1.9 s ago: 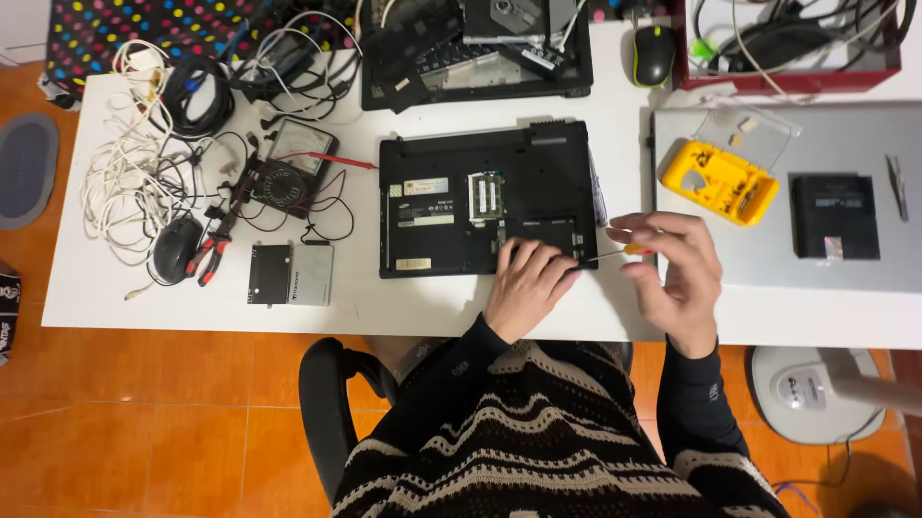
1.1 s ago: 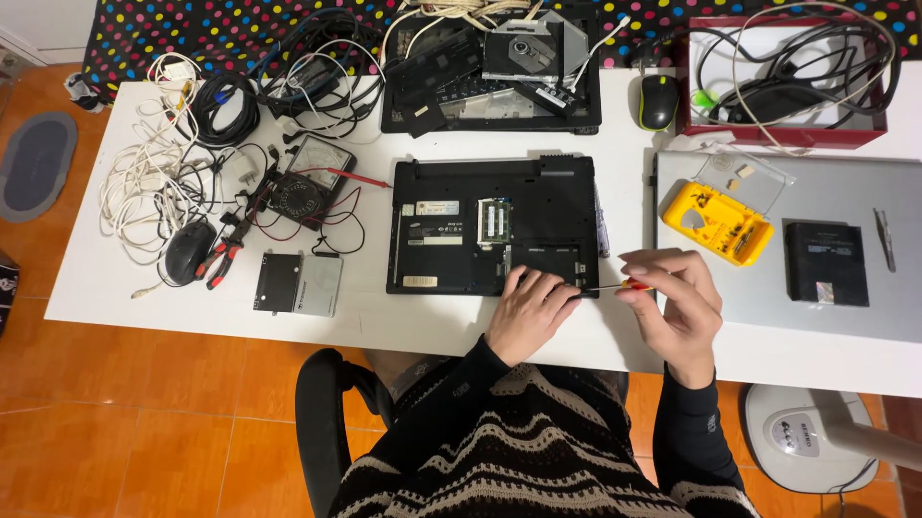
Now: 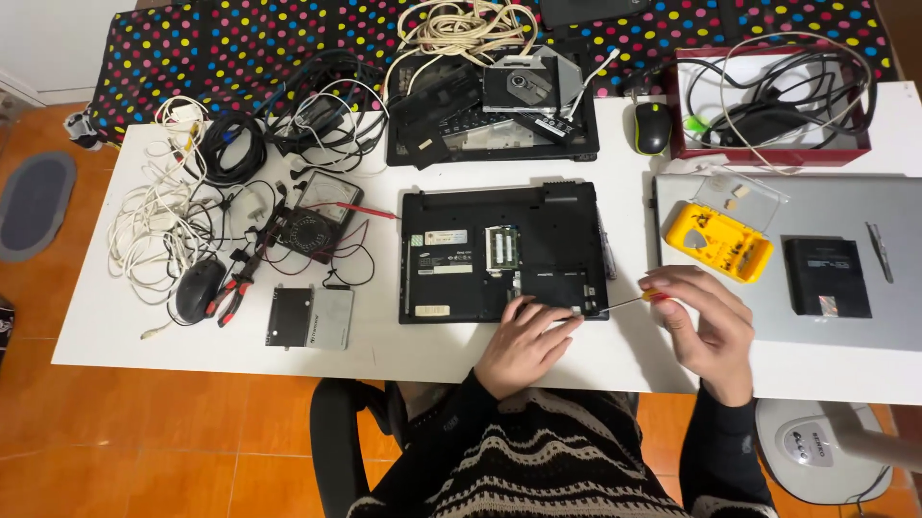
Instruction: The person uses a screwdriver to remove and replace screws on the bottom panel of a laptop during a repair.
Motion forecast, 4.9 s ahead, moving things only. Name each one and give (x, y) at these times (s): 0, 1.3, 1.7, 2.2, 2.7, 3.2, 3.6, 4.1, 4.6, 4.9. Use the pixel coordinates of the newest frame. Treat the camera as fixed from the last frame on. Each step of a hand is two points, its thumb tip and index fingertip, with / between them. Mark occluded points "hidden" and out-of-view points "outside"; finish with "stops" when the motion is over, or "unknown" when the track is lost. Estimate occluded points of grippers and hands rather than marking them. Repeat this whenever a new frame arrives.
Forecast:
yellow and red screwdriver: (647, 296) (665, 264) (662, 257) (646, 257) (642, 269) (650, 249) (646, 256) (648, 254) (654, 254) (666, 249)
left hand: (567, 341)/(578, 319) (554, 309)/(559, 286) (563, 306)/(567, 280) (596, 315)/(588, 276) (600, 311)/(592, 290) (598, 308)/(595, 286) (597, 305)/(594, 284) (599, 307)/(597, 277) (593, 300)/(588, 289) (591, 299)/(584, 292)
right hand: (654, 300)/(654, 284) (664, 273)/(680, 252) (667, 255)/(680, 226) (635, 266)/(632, 237) (628, 281)/(631, 251) (636, 261)/(645, 226) (642, 264)/(639, 237) (635, 271)/(645, 235) (647, 261)/(651, 229) (663, 254)/(670, 220)

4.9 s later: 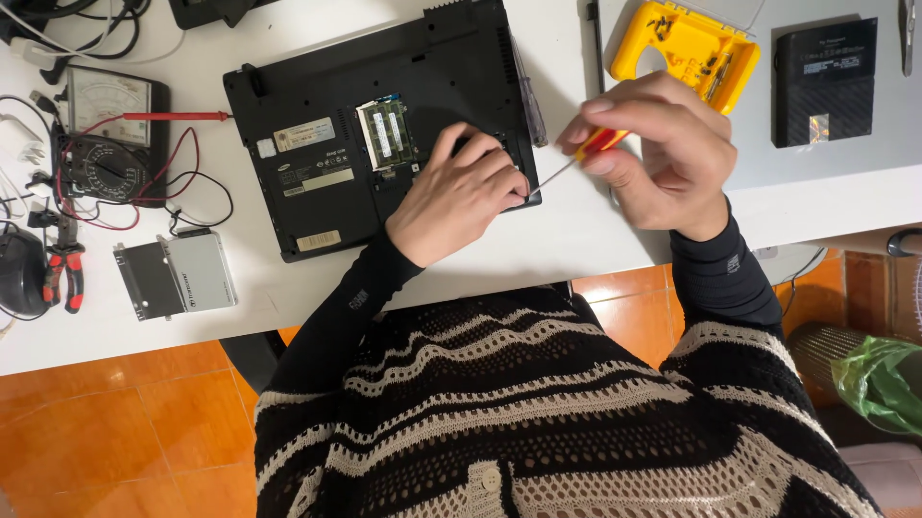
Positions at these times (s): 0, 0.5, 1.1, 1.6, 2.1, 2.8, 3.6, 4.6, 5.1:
yellow and red screwdriver: (586, 151) (681, 129) (687, 113) (693, 109) (692, 99) (680, 103) (684, 111) (572, 169) (563, 173)
left hand: (518, 200)/(510, 192) (502, 200)/(515, 190) (502, 199)/(502, 193) (502, 202)/(494, 201) (504, 190)/(500, 183) (502, 204)/(507, 187) (507, 203)/(504, 188) (522, 221)/(503, 195) (522, 223)/(505, 199)
right hand: (583, 159)/(591, 106) (724, 133)/(773, 65) (718, 107)/(758, 51) (726, 105)/(763, 47) (724, 97)/(765, 31) (707, 103)/(745, 57) (709, 109)/(753, 49) (556, 185)/(578, 135) (548, 187)/(562, 142)

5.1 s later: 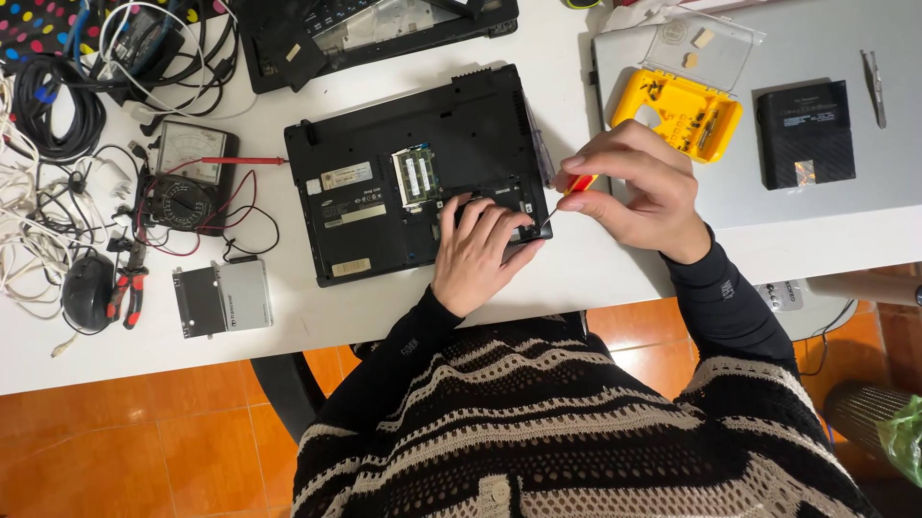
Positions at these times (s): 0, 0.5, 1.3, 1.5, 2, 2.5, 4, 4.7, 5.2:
yellow and red screwdriver: (572, 191) (571, 197) (575, 194) (573, 194) (571, 195) (572, 212) (580, 219) (579, 215) (676, 182)
left hand: (539, 243)/(522, 221) (537, 249)/(520, 225) (538, 246)/(521, 224) (538, 246)/(520, 222) (537, 245)/(520, 223) (534, 243)/(521, 235) (519, 229)/(521, 210) (527, 235)/(519, 219) (517, 233)/(519, 218)
right hand: (559, 204)/(570, 163) (559, 210)/(569, 168) (562, 207)/(573, 168) (559, 208)/(569, 167) (562, 209)/(565, 170) (581, 208)/(568, 191) (584, 228)/(579, 199) (584, 218)/(581, 193) (728, 182)/(748, 137)

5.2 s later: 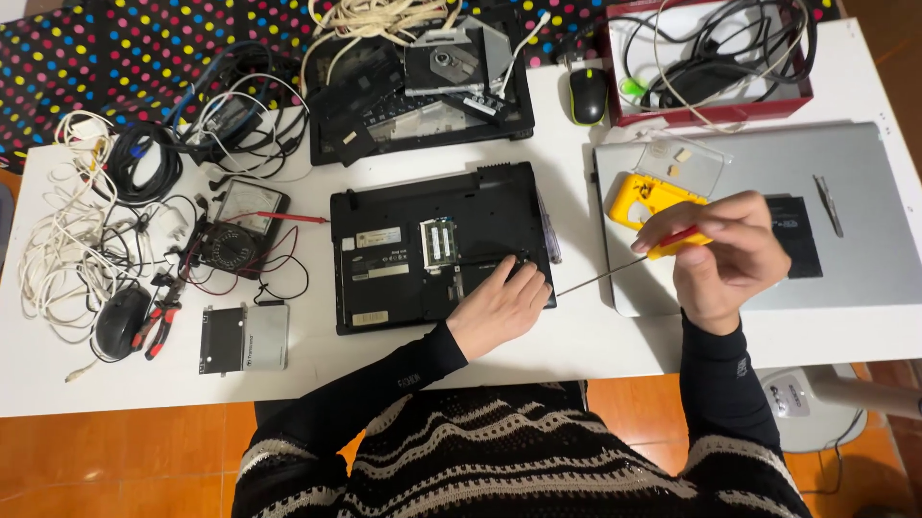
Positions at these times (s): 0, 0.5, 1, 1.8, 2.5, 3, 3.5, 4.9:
yellow and red screwdriver: (653, 253) (642, 255) (631, 223) (577, 219) (529, 218) (519, 220) (532, 227) (520, 214)
left hand: (525, 299)/(527, 285) (521, 310)/(507, 293) (541, 319)/(517, 295) (534, 322)/(508, 316) (533, 324)/(508, 316) (533, 326)/(508, 315) (518, 280)/(519, 239) (511, 271)/(510, 243)
right hand: (691, 254)/(702, 222) (581, 276)/(579, 257) (637, 227)/(644, 192) (596, 220)/(603, 196) (518, 231)/(519, 202) (516, 231)/(502, 215) (533, 237)/(519, 210) (525, 217)/(500, 191)

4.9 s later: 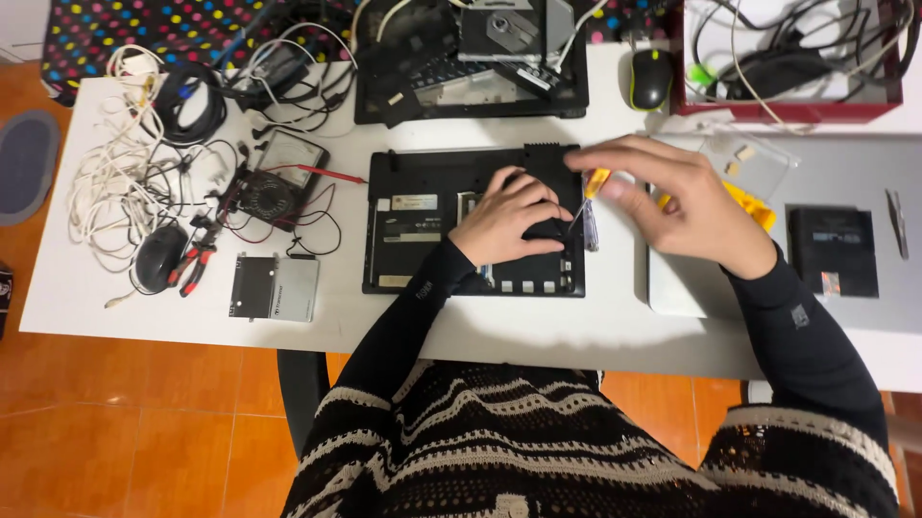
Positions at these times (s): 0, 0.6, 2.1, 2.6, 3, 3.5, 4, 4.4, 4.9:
yellow and red screwdriver: (592, 190) (587, 185) (596, 166) (598, 166) (602, 165) (603, 166) (599, 178) (595, 189) (594, 197)
right hand: (596, 193)/(574, 163) (597, 175)/(575, 145) (587, 178)/(580, 135) (590, 173)/(587, 139) (592, 169)/(589, 138) (593, 173)/(589, 144) (586, 202)/(578, 162) (597, 198)/(586, 176) (588, 219)/(576, 191)

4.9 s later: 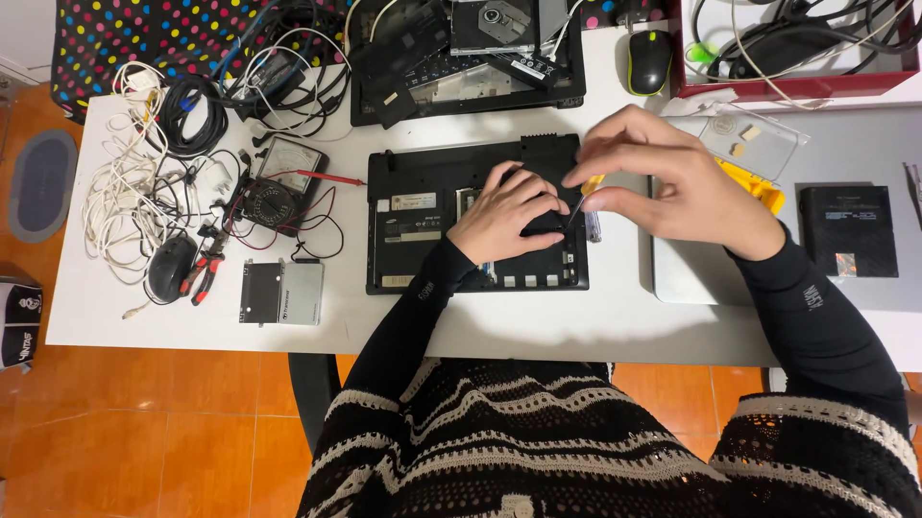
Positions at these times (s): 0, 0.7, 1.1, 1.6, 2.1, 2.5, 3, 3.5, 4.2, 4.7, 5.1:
left hand: (559, 240)/(557, 215) (559, 237)/(559, 194) (562, 237)/(565, 199) (559, 235)/(563, 202) stops
right hand: (585, 211)/(570, 184) (592, 190)/(573, 172) (595, 198)/(574, 169) (591, 190)/(570, 167) (582, 211)/(565, 184) (579, 208)/(565, 185) (587, 195)/(564, 172) (579, 210)/(560, 184) (583, 200)/(561, 175) (580, 211)/(561, 186) (578, 210)/(558, 179)

